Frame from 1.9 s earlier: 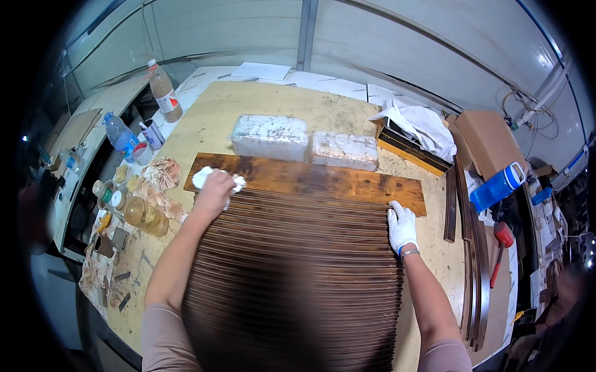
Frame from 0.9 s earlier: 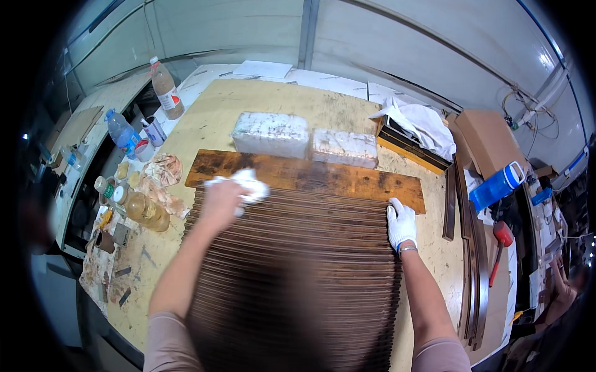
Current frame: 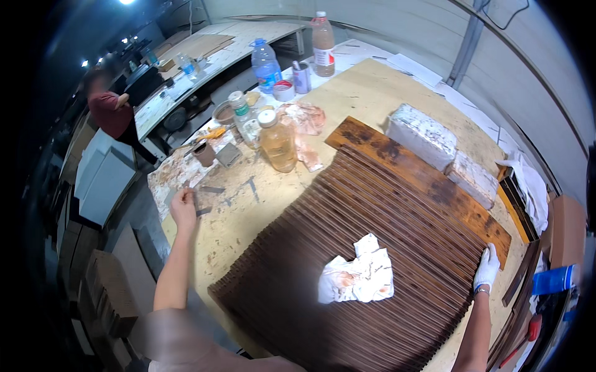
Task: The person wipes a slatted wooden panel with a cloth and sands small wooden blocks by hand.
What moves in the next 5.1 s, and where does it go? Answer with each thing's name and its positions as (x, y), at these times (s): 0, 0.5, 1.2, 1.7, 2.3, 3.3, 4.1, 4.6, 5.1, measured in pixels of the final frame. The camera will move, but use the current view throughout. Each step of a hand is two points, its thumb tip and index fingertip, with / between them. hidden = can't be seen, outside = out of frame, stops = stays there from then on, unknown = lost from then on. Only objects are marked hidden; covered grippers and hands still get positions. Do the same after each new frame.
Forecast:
small gray sanding block: (174, 197) (240, 194) (432, 185) (451, 203) (477, 229) (498, 255) (489, 248) (355, 148) (333, 140)
left hand: (192, 195)/(193, 191) (171, 199)/(166, 195) (391, 187)/(413, 186) (414, 199)/(435, 203) (443, 224)/(460, 229) (475, 247)/(485, 251) (470, 242)/(481, 244) (336, 145)/(346, 144) (316, 140)/(327, 137)

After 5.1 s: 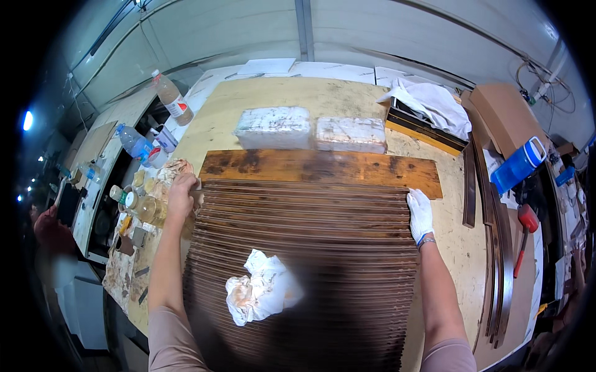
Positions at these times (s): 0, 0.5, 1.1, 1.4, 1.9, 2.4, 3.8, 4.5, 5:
stained white cloth: (261, 289) (261, 289) (261, 289) (261, 289) (261, 289) (265, 285) (316, 193) (363, 194) (353, 194)
small gray sanding block: (197, 184) (209, 201) (130, 281) (125, 279) (127, 283) stops
left hand: (188, 191)/(195, 183) (201, 210)/(206, 204) (133, 288)/(127, 280) (126, 285)/(125, 278) (205, 192)/(206, 185) (256, 299)/(273, 288) (322, 198)/(323, 195) (363, 193)/(364, 187) (360, 192)/(359, 190)
right hand: (408, 198)/(409, 192) (410, 196)/(411, 191) (425, 188)/(422, 186) (418, 202)/(421, 194) (403, 210)/(417, 191) (391, 211)/(405, 187) (385, 213)/(396, 188) stops

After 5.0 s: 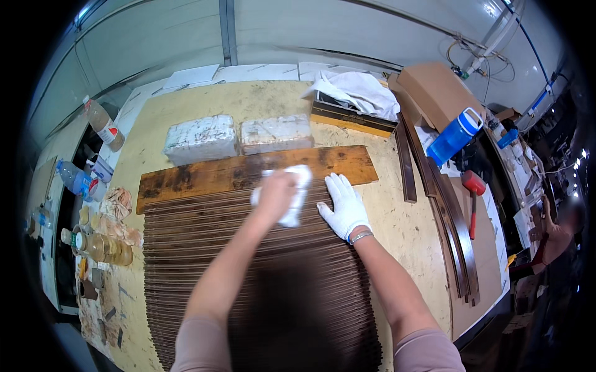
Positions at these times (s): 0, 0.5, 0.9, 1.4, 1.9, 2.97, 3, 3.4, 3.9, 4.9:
stained white cloth: (288, 193) (146, 216) (215, 204) (281, 200) (256, 200) (177, 187) (195, 183) (158, 194) (183, 221) (132, 243)
left hand: (294, 189)/(293, 188) (148, 211)/(145, 208) (227, 208)/(220, 188) (289, 207)/(297, 191) (230, 213)/(235, 203) (180, 201)/(178, 180) (200, 200)/(202, 178) (149, 219)/(148, 208) (166, 244)/(167, 234) (136, 249)/(137, 237)
right hand: (321, 204)/(329, 178) (320, 203)/(329, 177) (328, 204)/(337, 178) (329, 211)/(349, 179) (325, 209)/(342, 179) (326, 201)/(340, 170) (322, 201)/(335, 171) (316, 200)/(327, 175) stops

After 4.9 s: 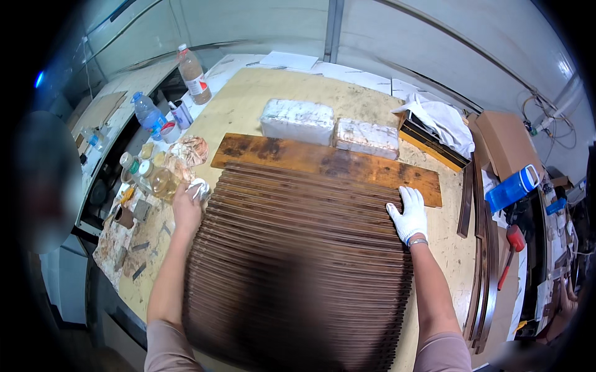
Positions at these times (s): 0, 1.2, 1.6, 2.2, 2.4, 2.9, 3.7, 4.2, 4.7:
stained white cloth: (197, 190) (183, 210) (359, 201) (307, 181) (341, 184) (330, 192) (274, 173) (292, 176) (368, 200)
left hand: (200, 196)/(204, 186) (182, 214)/(182, 209) (358, 213)/(365, 205) (280, 184)/(280, 175) (318, 178)/(314, 163) (325, 183)/(331, 178) (279, 179)/(280, 172) (287, 179)/(289, 176) (385, 212)/(391, 208)

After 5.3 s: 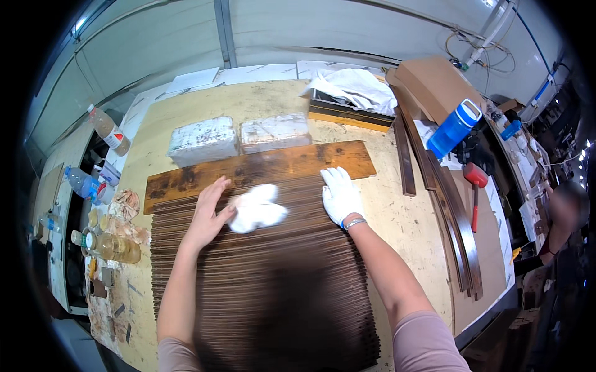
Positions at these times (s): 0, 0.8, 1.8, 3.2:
stained white cloth: (256, 209) (372, 174) (361, 175) (295, 196)
left hand: (225, 205)/(220, 183) (220, 203)/(207, 191) stops
right hand: (326, 186)/(327, 171) (354, 176)/(348, 173) (353, 172)/(349, 172) (300, 199)/(301, 205)

